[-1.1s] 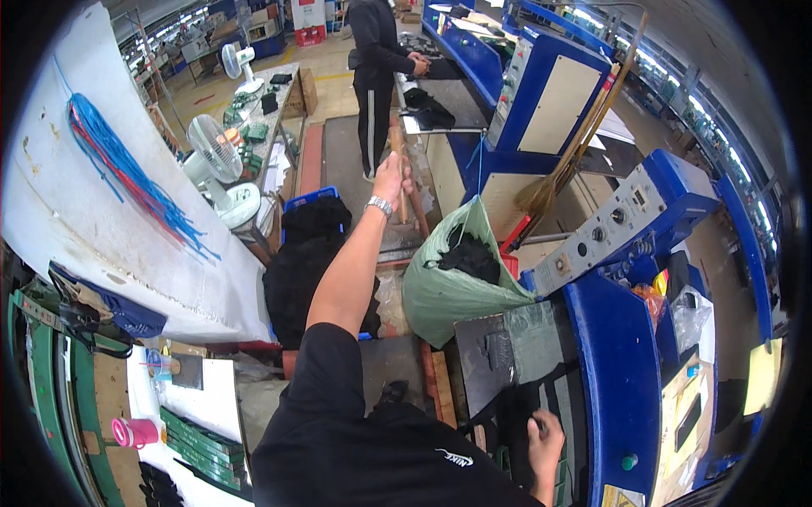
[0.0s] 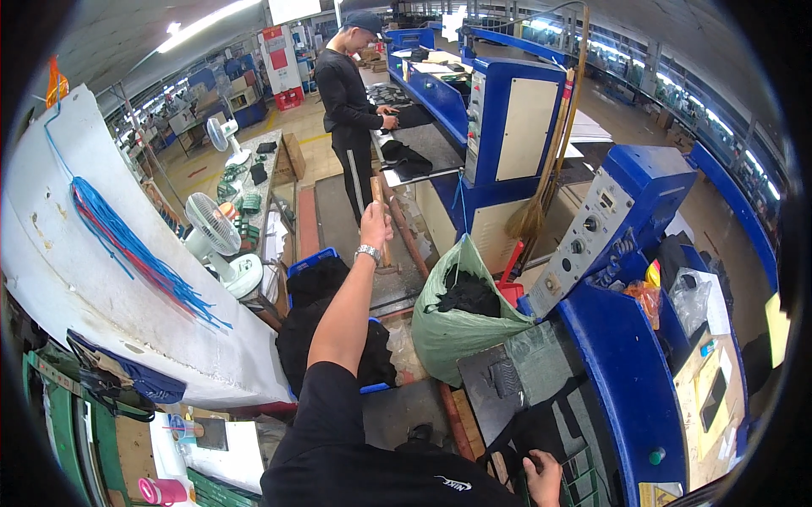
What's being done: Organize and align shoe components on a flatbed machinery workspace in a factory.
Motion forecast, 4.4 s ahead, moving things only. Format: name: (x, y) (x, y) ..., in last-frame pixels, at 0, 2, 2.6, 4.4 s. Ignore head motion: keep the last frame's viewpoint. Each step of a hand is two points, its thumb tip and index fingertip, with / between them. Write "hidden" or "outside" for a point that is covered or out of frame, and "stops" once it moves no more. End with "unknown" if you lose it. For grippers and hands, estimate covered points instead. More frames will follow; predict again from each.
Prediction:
wooden-handled hammer: (382, 222) (394, 240) (393, 238) (651, 233)
left hand: (377, 200)/(387, 209) (386, 220)/(400, 223) (383, 216)/(397, 220) (664, 256)/(655, 245)
right hand: (531, 459)/(536, 451) (519, 477)/(525, 470) (519, 470)/(525, 463) outside

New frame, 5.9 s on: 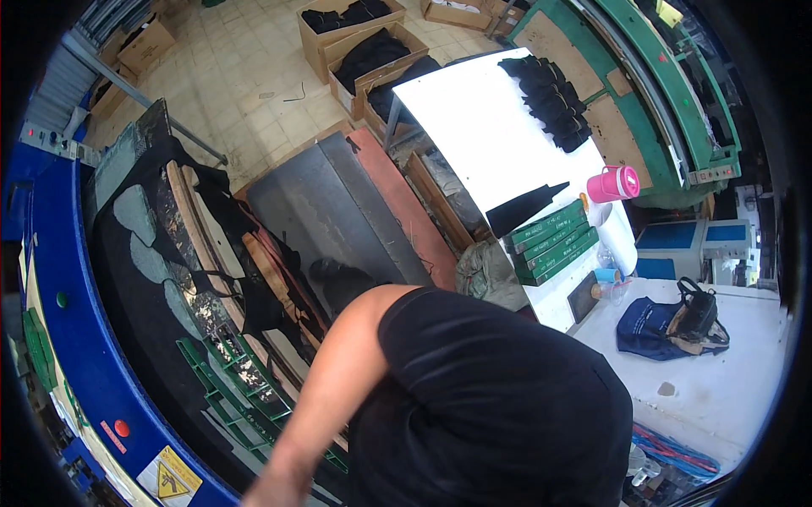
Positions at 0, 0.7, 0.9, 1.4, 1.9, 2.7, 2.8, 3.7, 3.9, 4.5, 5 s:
long green cutting die: (226, 406) (226, 406) (226, 406) (226, 406) (226, 406) (226, 406) (226, 406) (275, 370) (226, 334) (213, 311) (217, 318)
large black fabric sheet: (159, 330) (159, 330) (159, 330) (220, 330) (241, 341) (249, 324) (256, 327) (226, 344) stops
sliding press table with wooden edge: (190, 323) (224, 342) (228, 337) (250, 326) stops
left hand: (308, 463)/(307, 468) (351, 494)/(346, 499) (347, 478)/(341, 483) (369, 445)/(365, 452) (271, 336)/(267, 348) (272, 334)/(270, 348) (269, 333)/(267, 347) (320, 458)/(322, 460) (262, 424)/(266, 424) (251, 378)/(246, 395) (256, 390)/(259, 399)

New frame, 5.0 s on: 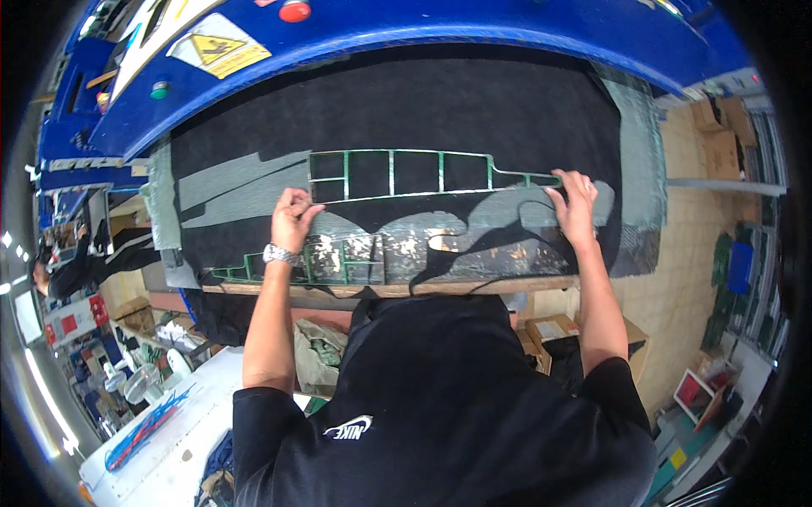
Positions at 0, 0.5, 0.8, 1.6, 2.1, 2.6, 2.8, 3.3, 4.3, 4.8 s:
long green cutting die: (308, 264) (308, 264) (308, 264) (308, 264) (308, 264) (308, 264) (308, 264) (303, 265) (527, 126) (516, 131)
left hand: (320, 210)/(310, 206) (319, 211)/(308, 209) (328, 210)/(321, 200) (321, 213)/(314, 197) (315, 215)/(307, 214) (311, 217)/(305, 212) (305, 232)/(302, 211) (275, 289)/(281, 245) (491, 143)/(505, 97) (377, 118)/(372, 113)
right hand: (549, 190)/(555, 173) (546, 180)/(554, 164) (555, 181)/(564, 177) (556, 182)/(565, 171) (547, 187)/(555, 176) (543, 183)/(551, 171) (556, 184)/(564, 173) (559, 186)/(565, 170) (603, 155)/(607, 153) (604, 157)/(605, 154)

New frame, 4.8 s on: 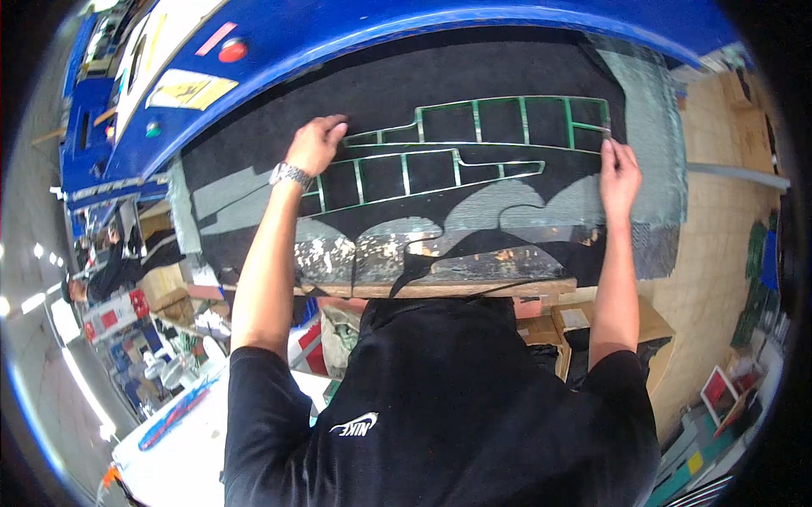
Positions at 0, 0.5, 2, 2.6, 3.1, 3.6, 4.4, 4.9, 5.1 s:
long green cutting die: (488, 124) (484, 126) (373, 178) stops
sliding press table with wooden edge: (406, 171) (406, 171) (406, 171) (406, 171) (406, 171) (406, 171) (348, 122) (348, 104) (350, 100)
left hand: (347, 126)/(345, 119) (352, 141)/(351, 139) (291, 271)/(291, 263) (254, 267)/(256, 254) (177, 326)/(169, 297) (256, 264)/(263, 255) (348, 224)/(339, 207) (321, 173)/(313, 158) (321, 165)/(313, 149)
right hand: (606, 143)/(608, 139) (605, 141)/(607, 136) (427, 279)/(420, 269) (398, 256)/(394, 245) (405, 249)/(401, 230) (397, 246)/(403, 227) (372, 189)/(381, 172) (365, 114)/(371, 101) (406, 24)/(417, 18)

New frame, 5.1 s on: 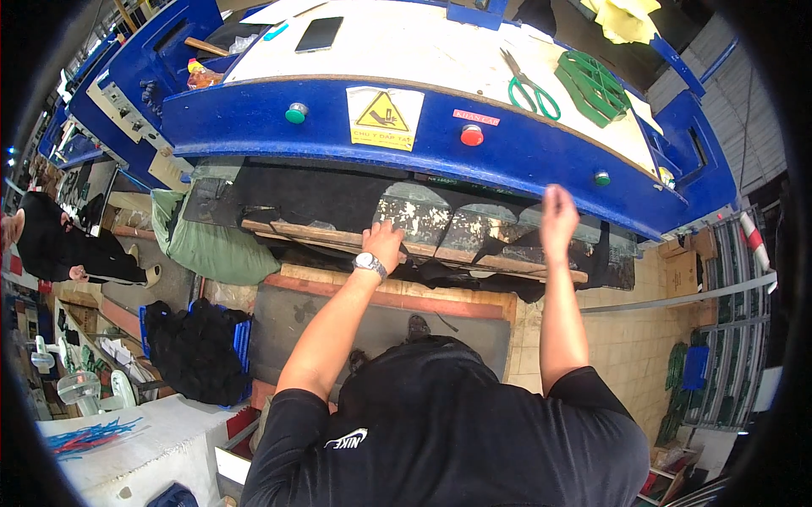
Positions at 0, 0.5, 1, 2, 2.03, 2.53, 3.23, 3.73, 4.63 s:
long green cutting die: (482, 189) (482, 189) (482, 189) (482, 189) (482, 189) (428, 274) hidden hidden (429, 281)
sliding press table with wooden edge: (412, 209) (407, 207) (400, 207) (357, 249) (352, 254) (349, 294) stops
left hand: (400, 256)/(398, 238) (397, 251)/(393, 231) (416, 241)/(413, 217) (404, 290)/(395, 291) (404, 288)/(396, 292) (385, 278)/(389, 271) (297, 347)/(302, 341) (294, 347)/(297, 341) (289, 344)/(289, 339)
right hand: (550, 191)/(550, 188) (568, 178)/(564, 189) (500, 254)/(507, 244) (488, 277)/(496, 264) (486, 276)/(494, 261) (464, 297)/(462, 285) (459, 295)/(463, 289) (463, 295)/(470, 293) (468, 288)/(468, 281)

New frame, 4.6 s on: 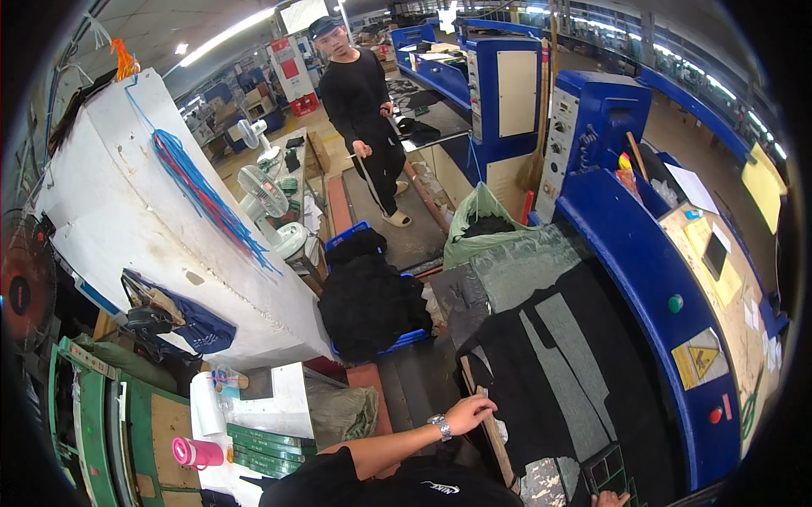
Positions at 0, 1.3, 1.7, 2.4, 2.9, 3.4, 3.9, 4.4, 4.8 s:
long green cutting die: (608, 479) (554, 493) outside outside stops
tapered black fabric strip: hidden hidden hidden hidden hidden outside (551, 481) (533, 433) (548, 424)
left hand: (491, 412)/(493, 408) (495, 410)/(497, 406) (531, 416)/(533, 410) (473, 236)/(440, 217) (555, 369)/(561, 365) outside (500, 483)/(525, 472) (475, 440)/(475, 438) (459, 425)/(460, 418)
right hand: (597, 501)/(601, 496) outside/(546, 503) outside outside/(627, 506) outside outside (618, 474)/(623, 476) (614, 406)/(620, 404) (647, 470)/(658, 463)

